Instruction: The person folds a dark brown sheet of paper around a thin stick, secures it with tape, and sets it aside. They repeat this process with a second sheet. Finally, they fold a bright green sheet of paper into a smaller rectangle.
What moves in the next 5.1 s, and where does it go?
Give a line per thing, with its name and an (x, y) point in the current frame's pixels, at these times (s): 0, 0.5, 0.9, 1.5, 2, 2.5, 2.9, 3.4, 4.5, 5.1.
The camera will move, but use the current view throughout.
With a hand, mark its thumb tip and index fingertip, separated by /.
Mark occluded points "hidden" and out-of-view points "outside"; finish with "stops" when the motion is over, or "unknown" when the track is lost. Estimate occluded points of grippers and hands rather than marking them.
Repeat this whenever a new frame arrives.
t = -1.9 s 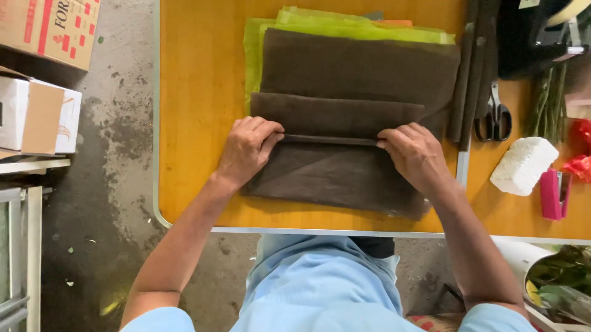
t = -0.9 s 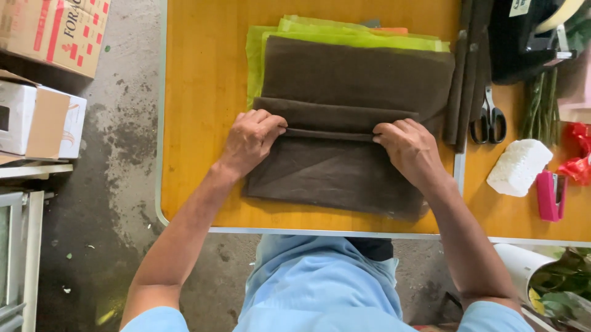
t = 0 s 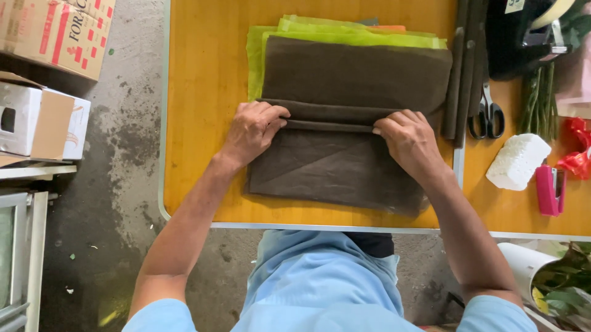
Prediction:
dark brown paper sheet: (332, 118) (333, 117) (334, 115) (334, 112) (334, 111) (341, 110) (354, 116) (362, 130) (368, 148) (446, 104)
left hand: (284, 121)/(287, 117) (287, 124)/(285, 121) (285, 116)/(289, 114) (290, 109)/(288, 108) (288, 106)/(293, 107) (303, 106)/(303, 106) (333, 122)/(343, 109) (350, 139)/(357, 120) (364, 147)/(362, 156) (437, 114)/(441, 119)
right hand: (377, 128)/(379, 129) (372, 134)/(375, 127) (377, 120)/(376, 120) (372, 121)/(374, 122) (378, 111)/(374, 115) (373, 110)/(377, 112) (388, 124)/(397, 123) (390, 138)/(378, 124) (386, 147)/(368, 142) (559, 192)/(568, 186)

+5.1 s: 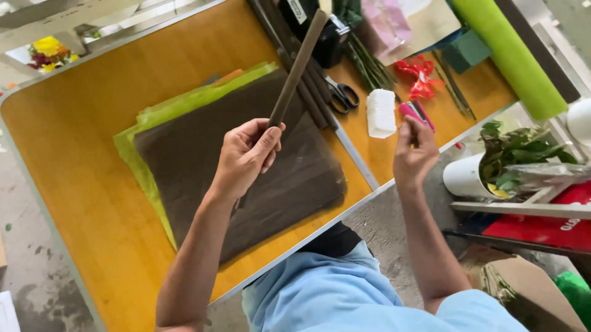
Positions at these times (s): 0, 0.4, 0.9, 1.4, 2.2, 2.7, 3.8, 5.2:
dark brown paper sheet: (277, 118) (267, 113) (229, 94) (232, 101) (222, 102) (208, 100) (232, 107) (242, 112)
piece of clear tape: hidden hidden hidden (337, 28) (339, 31) (341, 30) (249, 121) (246, 124)
left hand: (275, 128)/(284, 129) (268, 126)/(275, 129) (233, 110)/(240, 114) (238, 113)/(242, 121) (225, 111)/(233, 113) (213, 115)/(222, 115) (235, 120)/(233, 114) (228, 121)/(234, 125)
right hand: (407, 124)/(410, 116) (361, 16)/(357, 13) (331, 12)/(332, 22) (342, 20)/(346, 31) (342, 37)/(342, 38) (343, 38)/(344, 39) (260, 127)/(285, 60) (254, 134)/(290, 49)

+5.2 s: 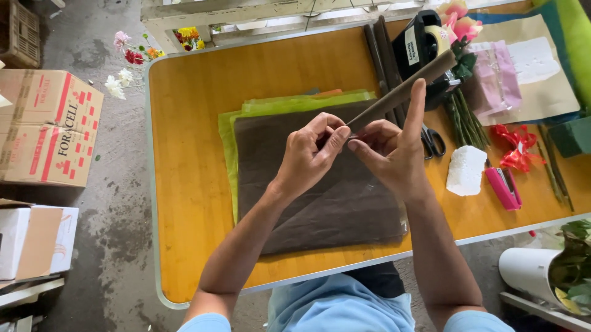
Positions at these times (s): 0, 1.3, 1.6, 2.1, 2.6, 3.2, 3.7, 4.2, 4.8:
dark brown paper sheet: (356, 124) (352, 128) (351, 122) (350, 117) (357, 118) (344, 109) (306, 108) (392, 93) (401, 91)
piece of clear tape: (352, 136) (349, 139) (347, 133) (346, 126) (351, 126) (342, 117) hidden hidden hidden
left hand: (345, 129)/(345, 133) (338, 127)/(345, 131) (350, 150)/(348, 131) (346, 136)/(344, 128) (359, 148)/(353, 121) (335, 125)/(337, 111) (312, 106)/(324, 112) (302, 102)/(295, 86) (227, 98)/(230, 81)
right hand: (352, 147)/(421, 83) (356, 145)/(359, 113) (358, 137)/(363, 108) (355, 128)/(364, 100) (352, 128)/(359, 95) (344, 119)/(335, 111) (321, 154)/(325, 127) (397, 124)/(401, 110) (403, 154)/(402, 144)

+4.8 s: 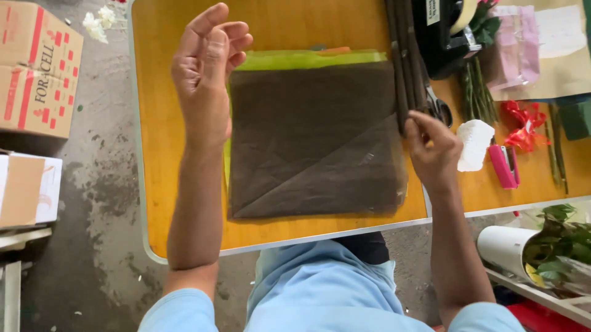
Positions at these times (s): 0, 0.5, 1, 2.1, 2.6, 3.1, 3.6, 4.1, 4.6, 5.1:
dark brown paper sheet: (317, 140) (316, 141) (312, 147) (307, 143) (296, 140) (282, 127) (282, 121) (287, 120) (290, 124) (291, 132)
left hand: (221, 34)/(226, 13) (244, 189)/(233, 167) (222, 199)/(234, 174) (239, 204)/(240, 202) (228, 168)/(223, 162) (222, 157)/(203, 146) (225, 151)/(209, 133) (288, 148)/(290, 127) (306, 157)/(296, 126) (250, 152)/(243, 128)
right hand: (411, 123)/(410, 112) (404, 174)/(404, 168) (406, 179)/(408, 170) (400, 168)/(389, 165) (376, 108)/(378, 120) (362, 100)/(365, 106) (355, 103)/(365, 102) (355, 102)/(365, 100) (342, 114)/(337, 91) (358, 155)/(350, 138)

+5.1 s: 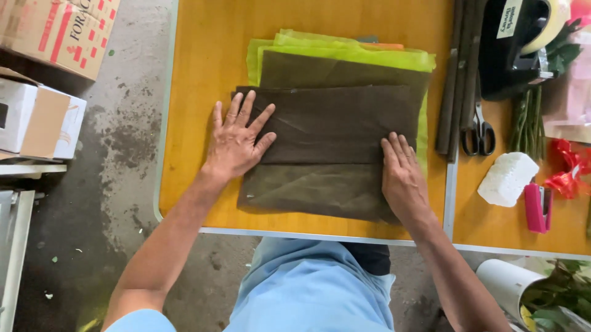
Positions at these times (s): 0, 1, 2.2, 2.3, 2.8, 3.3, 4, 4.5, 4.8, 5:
dark brown paper sheet: (328, 125) (329, 90) (327, 129) stops
left hand: (275, 135)/(274, 108) (259, 66)/(267, 67) (258, 155)/(258, 154) (258, 155)/(258, 155) (257, 155)/(263, 157) (263, 162)/(261, 159) (267, 152)/(263, 157) (264, 150)/(260, 149) (262, 149)/(263, 153) (261, 155)/(263, 157)
right hand: (386, 162)/(383, 142) (391, 93)/(397, 88) (388, 164)/(384, 165) (386, 163)/(384, 163) (389, 159)/(381, 161) (382, 166)/(382, 165) (385, 155)/(390, 159) (387, 153)/(399, 156) (386, 157)/(385, 156) (389, 161)/(381, 160)

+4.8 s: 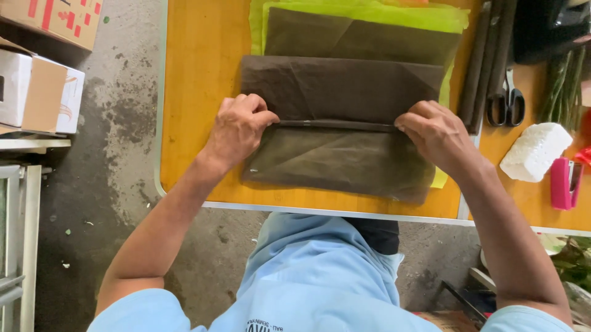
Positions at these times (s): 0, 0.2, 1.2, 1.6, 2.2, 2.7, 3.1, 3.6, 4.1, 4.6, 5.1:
dark brown paper sheet: (340, 93) (338, 93) (339, 90) (341, 89) (340, 87) (339, 85) (339, 83) stops
left hand: (268, 119)/(268, 124) (267, 126)/(269, 128) (268, 112)/(270, 115) (269, 110)/(266, 117) (265, 102)/(270, 109) (271, 105)/(268, 108) (271, 96)/(267, 94) (278, 94)/(269, 97) (275, 92)/(275, 93) (282, 101)/(278, 95) (278, 86)/(275, 85)
right hand: (403, 128)/(402, 127) (406, 132)/(397, 131) (405, 118)/(407, 116) (400, 123)/(402, 123) (402, 112)/(405, 109) (401, 112)/(404, 113) (401, 102)/(403, 98) (399, 108)/(406, 111) (402, 97)/(404, 97) stops

